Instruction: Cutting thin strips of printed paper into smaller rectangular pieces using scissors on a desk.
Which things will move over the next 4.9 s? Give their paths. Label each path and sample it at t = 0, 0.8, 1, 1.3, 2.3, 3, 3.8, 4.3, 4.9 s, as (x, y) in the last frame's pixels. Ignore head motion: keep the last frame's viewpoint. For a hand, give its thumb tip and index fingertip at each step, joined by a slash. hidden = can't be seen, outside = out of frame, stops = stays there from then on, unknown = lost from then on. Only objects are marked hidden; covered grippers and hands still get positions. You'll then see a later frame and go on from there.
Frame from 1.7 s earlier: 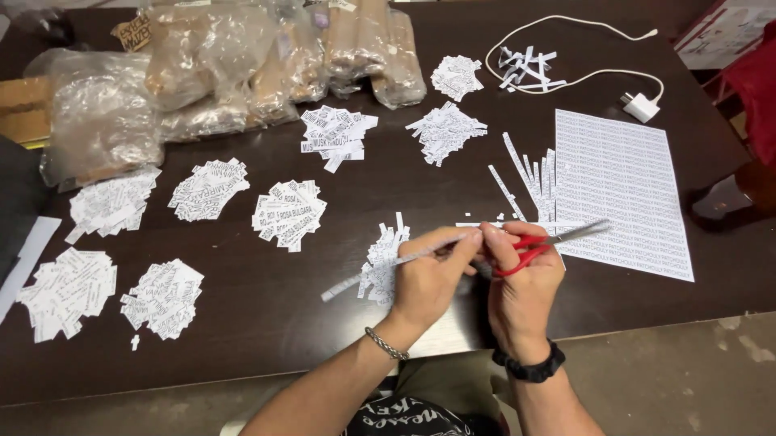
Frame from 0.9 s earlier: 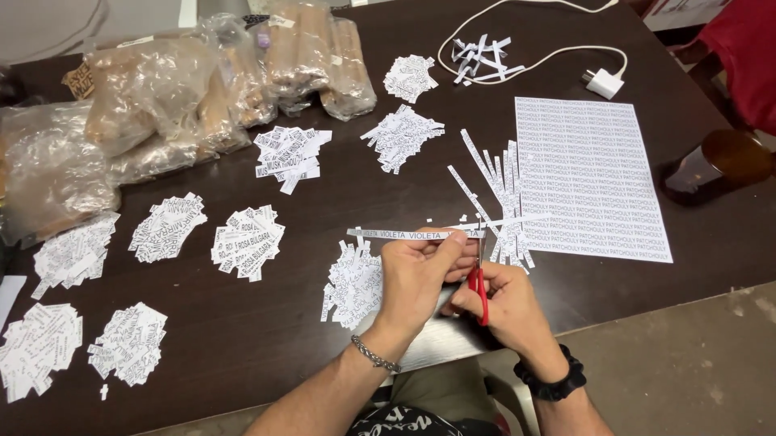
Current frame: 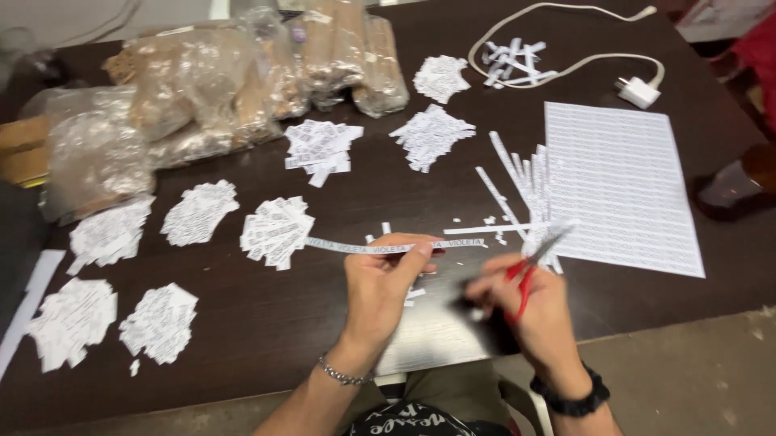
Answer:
red-handled scissors: (531, 266) (415, 311) (446, 279) (455, 269) (417, 307) (426, 296) (420, 314) (444, 294) (397, 330)
printed paper strip: (395, 248) (320, 293) (327, 295) (335, 292) (326, 292) (329, 289) (344, 301) (363, 310) (363, 290)
left hand: (428, 244)/(436, 241) (368, 283)/(377, 289) (372, 291)/(380, 281) (357, 291)/(366, 284) (361, 284)/(376, 287) (339, 286)/(352, 282) (369, 295)/(385, 294) (381, 308)/(390, 303) (369, 289)/(377, 291)
right hand: (486, 283)/(478, 284) (385, 322)/(384, 322) (397, 292)/(397, 286) (404, 281)/(416, 261) (385, 318)/(383, 314) (395, 314)/(392, 302) (387, 323)/(386, 327) (397, 304)/(410, 282) (374, 371)/(366, 354)

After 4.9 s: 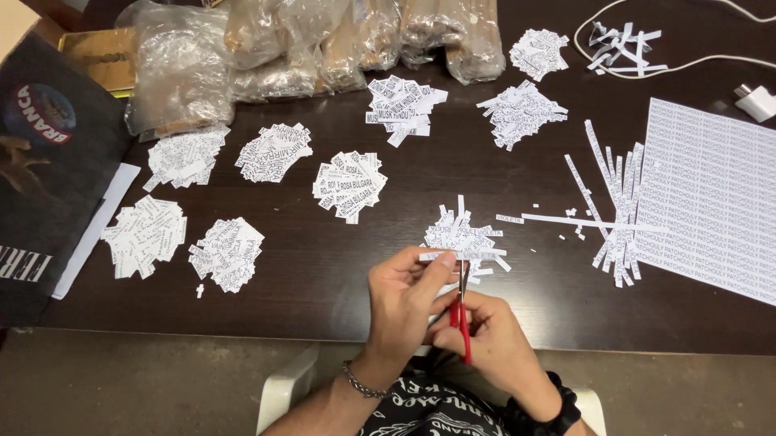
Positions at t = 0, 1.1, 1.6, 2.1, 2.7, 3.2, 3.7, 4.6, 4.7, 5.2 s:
red-handled scissors: (462, 303) (528, 295) (557, 281) (607, 275) (695, 290) (673, 283) (621, 272) outside (725, 366) (615, 327)
printed paper strip: (444, 256) (460, 240) (564, 230) hidden hidden hidden hidden hidden hidden hidden
printed paper strip: (592, 223) (592, 223) (592, 223) (592, 223) (610, 225) (577, 211) (545, 241) (660, 284) (623, 272) (516, 256)
left hand: (452, 255)/(457, 260) (463, 242)/(469, 239) (566, 233)/(565, 241) (560, 229)/(553, 237) (514, 207)/(535, 220) (540, 198)/(556, 182) (527, 274)/(541, 245) (507, 276)/(492, 247) (499, 292)/(500, 249) (499, 283)/(498, 299)
right hand: (433, 338)/(427, 320) (495, 317)/(490, 312) (529, 307)/(525, 295) (572, 293)/(562, 281) (698, 310)/(626, 291) (620, 278)/(599, 277) (562, 262)/(580, 244) (712, 297)/(739, 294) (654, 303)/(692, 294) (554, 287)/(584, 273)

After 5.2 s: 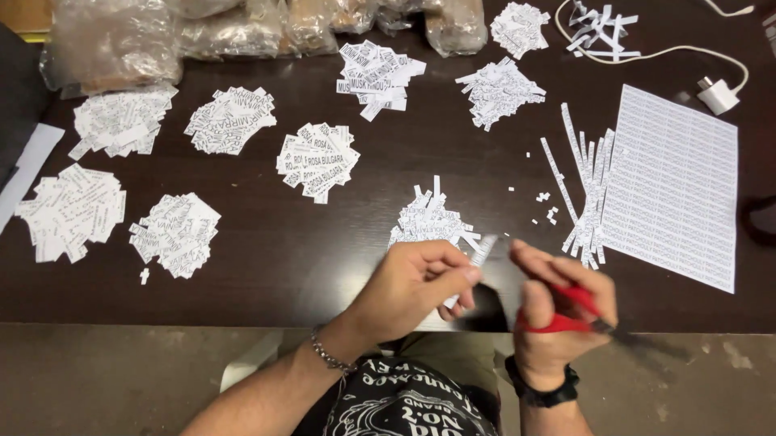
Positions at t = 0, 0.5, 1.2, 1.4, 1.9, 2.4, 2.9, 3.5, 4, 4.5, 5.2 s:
red-handled scissors: (588, 320) (542, 269) (551, 246) (552, 245) (539, 242) (470, 276) (502, 273) (523, 279) (490, 270) (472, 273) (520, 249)
printed paper strip: (491, 245) (496, 250) (471, 286) (452, 273) (409, 238) (412, 228) (448, 232) (472, 224) (448, 245) (430, 245) (409, 245)
left hand: (477, 275)/(475, 291) (447, 316)/(437, 332) (440, 377)/(440, 268) (467, 299)/(458, 236) (427, 236)/(437, 237) (437, 219)/(444, 230) (479, 228)/(476, 239) (517, 217)/(523, 227) (498, 235)/(500, 242) (468, 235)/(480, 237) (445, 233)/(463, 234)
right hand: (531, 280)/(560, 265) (477, 269)/(488, 264) (505, 229)/(517, 233) (501, 223)/(506, 229) (486, 226)/(495, 221) (432, 298)/(435, 300) (465, 289)/(467, 299) (486, 299)/(481, 286) (454, 292)/(457, 289) (439, 295)/(439, 292) (463, 252)/(468, 242)

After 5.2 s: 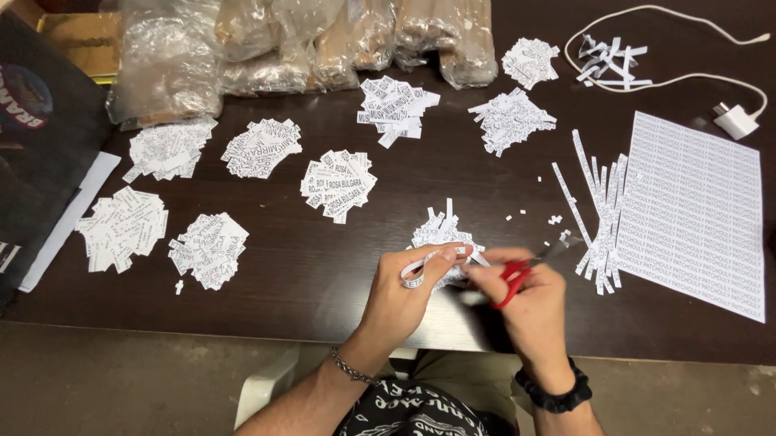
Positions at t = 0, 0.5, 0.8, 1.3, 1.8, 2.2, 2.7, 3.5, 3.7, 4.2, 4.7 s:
red-handled scissors: (527, 268) (530, 257) (528, 263) (462, 290) (514, 267) (514, 265) (479, 297) (492, 286) (524, 265) (486, 289) (457, 295)
printed paper strip: (420, 263) (424, 268) (406, 254) (418, 259) (417, 260) (431, 270) (437, 245) (430, 263) (429, 270) (430, 248) (433, 258)
left hand: (452, 250)/(470, 252) (452, 258)/(464, 252) (437, 245)/(444, 251) (451, 248)/(454, 257) (450, 251)/(455, 252) (464, 266)/(462, 269) (441, 243)/(446, 248) (453, 260)/(459, 254) (456, 267)/(459, 270) (433, 247)/(442, 245) (447, 257)/(450, 261)
right hand: (471, 270)/(477, 261) (475, 260)/(494, 237) (487, 267)/(482, 267) (436, 316)/(433, 312) (462, 269)/(468, 260) (466, 268)/(480, 243) (450, 325)/(444, 302) (458, 284)/(456, 276) (468, 267)/(479, 251) (460, 303)/(450, 294) (429, 319)/(426, 315)

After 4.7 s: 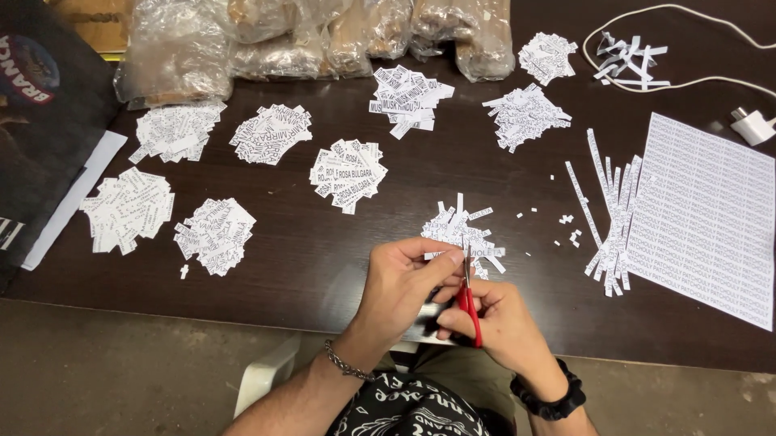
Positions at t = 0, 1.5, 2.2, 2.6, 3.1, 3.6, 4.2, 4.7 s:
red-handled scissors: (467, 292) (677, 312) (628, 287) (593, 262) (537, 261) (526, 258) (460, 297) (474, 300)
printed paper strip: (584, 203) (588, 215) (622, 190) (500, 273) (405, 282) (390, 259) (366, 239) (383, 243)
left hand: (461, 253)/(463, 257) (567, 178)/(576, 186) (575, 167)/(568, 172) (477, 266)/(469, 278) (372, 292)/(355, 301) (437, 261)/(443, 278) (405, 235)/(414, 243) (428, 241)/(435, 252)
right hand: (438, 315)/(435, 311) (645, 308)/(616, 293) (585, 288)/(570, 258) (540, 250)/(546, 241) (477, 266)/(487, 255) (466, 254)/(483, 244) (424, 333)/(425, 309) (442, 328)/(440, 311)

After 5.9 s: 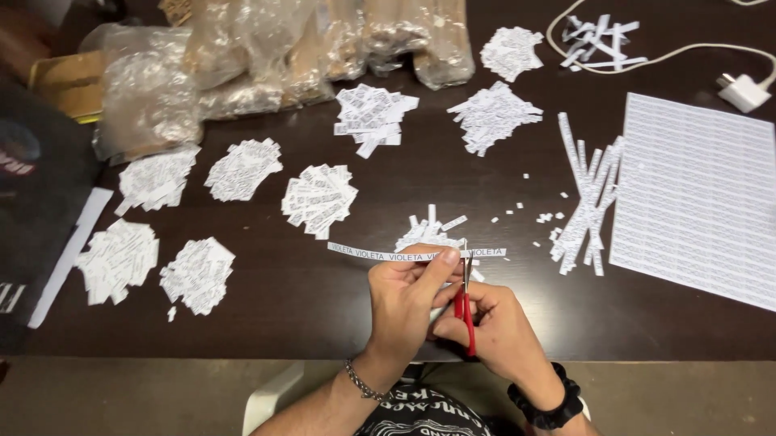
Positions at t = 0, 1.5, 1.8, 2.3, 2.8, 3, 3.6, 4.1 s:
red-handled scissors: (466, 297) (445, 306) (439, 304) (465, 296) (512, 268) (445, 306) (440, 301) (489, 283)
printed paper strip: (415, 257) (368, 257) (370, 268) (370, 272) (401, 269) (383, 259) (390, 271) (401, 291)
left hand: (454, 252)/(462, 262) (386, 253)/(400, 250) (406, 264)/(421, 269) (407, 268)/(421, 266) (400, 272)/(408, 270) (388, 258)/(404, 258) (409, 271)/(425, 278) (419, 292)/(429, 290)
right hand: (430, 325)/(433, 322) (417, 338)/(410, 316) (404, 332)/(410, 322) (435, 297)/(428, 295) (456, 273)/(468, 258) (418, 340)/(411, 314) (409, 325)/(409, 328) (440, 287)/(445, 282)

